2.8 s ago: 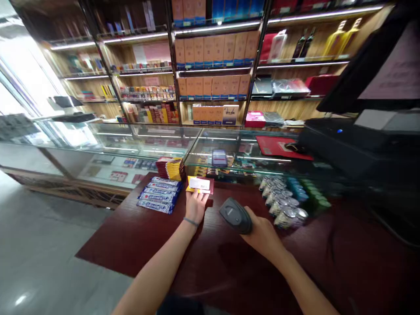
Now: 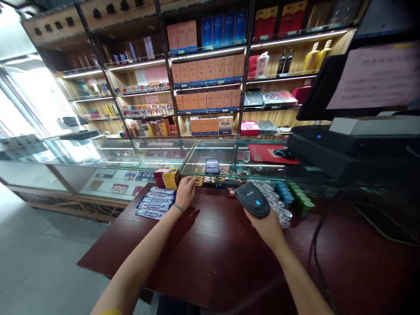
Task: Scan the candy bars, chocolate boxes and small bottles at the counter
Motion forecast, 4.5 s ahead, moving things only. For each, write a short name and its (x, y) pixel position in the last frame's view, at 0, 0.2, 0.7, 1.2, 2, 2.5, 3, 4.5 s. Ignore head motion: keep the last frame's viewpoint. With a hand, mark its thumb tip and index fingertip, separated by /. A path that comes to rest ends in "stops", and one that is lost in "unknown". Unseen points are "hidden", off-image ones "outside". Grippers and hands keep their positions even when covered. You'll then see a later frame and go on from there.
dark gray handheld barcode scanner: (253, 200) (242, 205) (234, 209) (237, 209) (224, 219) (234, 211) (285, 196) (261, 199)
maroon and yellow chocolate box: (166, 171) (166, 172) (168, 173) (194, 187) (192, 191) (195, 190) (229, 188) (238, 191)
left hand: (195, 184)/(200, 178) (175, 179)/(179, 172) (168, 180)/(174, 173) (191, 189)/(189, 186) (191, 196)/(186, 190) (196, 195)/(191, 190) (229, 194)/(228, 189) (194, 182)/(198, 178)
right hand: (245, 207)/(246, 202) (235, 212)/(238, 201) (230, 217)/(232, 206) (233, 218)/(235, 207) (227, 230)/(228, 221) (235, 220)/(237, 210) (272, 200)/(276, 195) (252, 205)/(255, 198)

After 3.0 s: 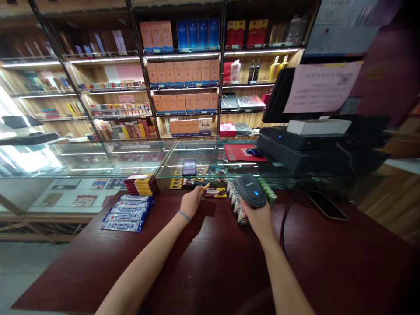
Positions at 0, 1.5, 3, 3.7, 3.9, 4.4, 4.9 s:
dark gray handheld barcode scanner: (251, 192) (231, 197) (212, 207) (196, 223) (197, 222) (210, 209) hidden
maroon and yellow chocolate box: (204, 188) (213, 190) stops
maroon and yellow chocolate box: (139, 178) (139, 178) (163, 193) (161, 196) (161, 195) (167, 194) (201, 188)
left hand: (205, 194)/(203, 190) (169, 186)/(173, 181) (163, 198)/(159, 196) (162, 201)/(158, 197) (163, 200)/(159, 197) (170, 199)/(167, 194) (202, 195)/(202, 189)
right hand: (239, 197)/(244, 191) (223, 203)/(226, 196) (209, 216)/(211, 205) (199, 232)/(201, 226) (199, 232)/(200, 222) (209, 219)/(211, 207) unknown

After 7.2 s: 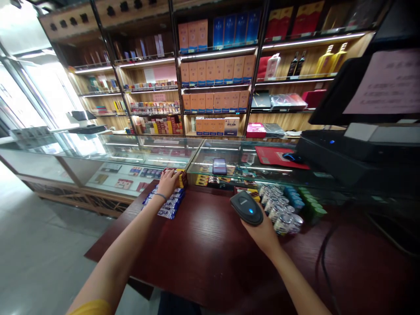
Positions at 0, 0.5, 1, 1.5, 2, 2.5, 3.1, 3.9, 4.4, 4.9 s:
dark gray handheld barcode scanner: (247, 209) (247, 210) (243, 213) (232, 220) (230, 223) (239, 216) (296, 201) (311, 202) (297, 201) (279, 204)
maroon and yellow chocolate box: (175, 173) (183, 174) (198, 188) (196, 189) (197, 190) (198, 189) (229, 187) (251, 190) (247, 189) (247, 189)
left hand: (175, 179)/(181, 172) (182, 179)/(183, 173) (197, 193)/(192, 190) (195, 193)/(191, 191) (194, 195)/(191, 191) (198, 195)/(194, 191) (227, 191)/(228, 188) (250, 199)/(257, 196) (233, 190)/(239, 185) (179, 178)/(183, 170)
right hand: (241, 217)/(244, 206) (241, 217)/(244, 208) (240, 222)/(243, 212) (234, 231)/(235, 218) (234, 233)/(236, 225) (240, 227)/(242, 216) (281, 204)/(285, 201) (293, 203)/(295, 202) (282, 203)/(285, 203) unknown

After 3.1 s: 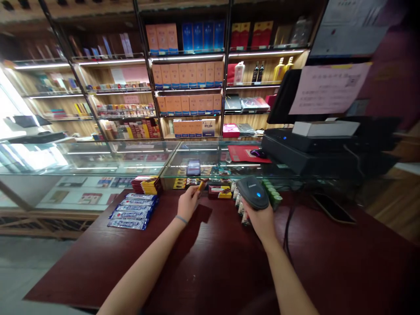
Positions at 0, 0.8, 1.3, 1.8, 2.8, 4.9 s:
dark gray handheld barcode scanner: (253, 193) (264, 192) (254, 193) (241, 198) (216, 207) (264, 189)
maroon and yellow chocolate box: (200, 187) (222, 188) (217, 187) (217, 187) (217, 187) hidden
maroon and yellow chocolate box: (146, 179) (146, 179) (146, 179) (151, 179) (158, 180) (223, 187)
left hand: (199, 192)/(200, 188) (222, 196)/(228, 192) (205, 190)/(211, 184) (151, 185)/(155, 175) (155, 185)/(152, 182) (221, 195)/(225, 193)
right hand: (241, 198)/(246, 194) (251, 195)/(254, 194) (242, 197)/(246, 196) unknown

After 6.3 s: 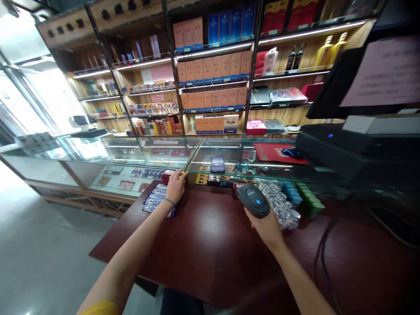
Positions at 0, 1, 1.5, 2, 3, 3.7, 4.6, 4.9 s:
dark gray handheld barcode scanner: (253, 200) (236, 210) (227, 216) (229, 216) (281, 194) (302, 194) (258, 206) (246, 209)
maroon and yellow chocolate box: (174, 174) (187, 177) (199, 191) (198, 191) (226, 182) (248, 185) stops
left hand: (183, 181)/(188, 173) (184, 180)/(183, 178) (198, 194)/(194, 192) (198, 195)/(194, 192) (227, 187)/(228, 182) (252, 193)/(257, 190) (201, 196)/(201, 187) (165, 206)/(170, 197)
right hand: (245, 207)/(250, 200) (231, 218)/(237, 206) (229, 226)/(230, 210) (230, 227)/(232, 216) (274, 201)/(279, 194) (289, 200)/(297, 198) unknown

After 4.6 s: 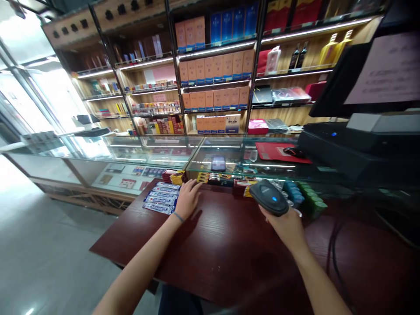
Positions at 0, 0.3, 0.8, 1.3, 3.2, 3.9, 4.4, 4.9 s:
dark gray handheld barcode scanner: (258, 204) (246, 207) (230, 217) (236, 212) hidden (305, 195) (299, 195) (269, 199)
blue and white candy bar: (158, 208) (158, 208) (157, 206) (163, 191) (240, 205) (245, 197) (245, 197) (240, 198)
left hand: (201, 194)/(201, 184) (165, 203)/(171, 195) (161, 205)/(167, 199) (167, 192)/(171, 187) (235, 207)/(242, 205) (247, 205)/(252, 201) (249, 206)/(252, 201) (210, 206)/(216, 196)

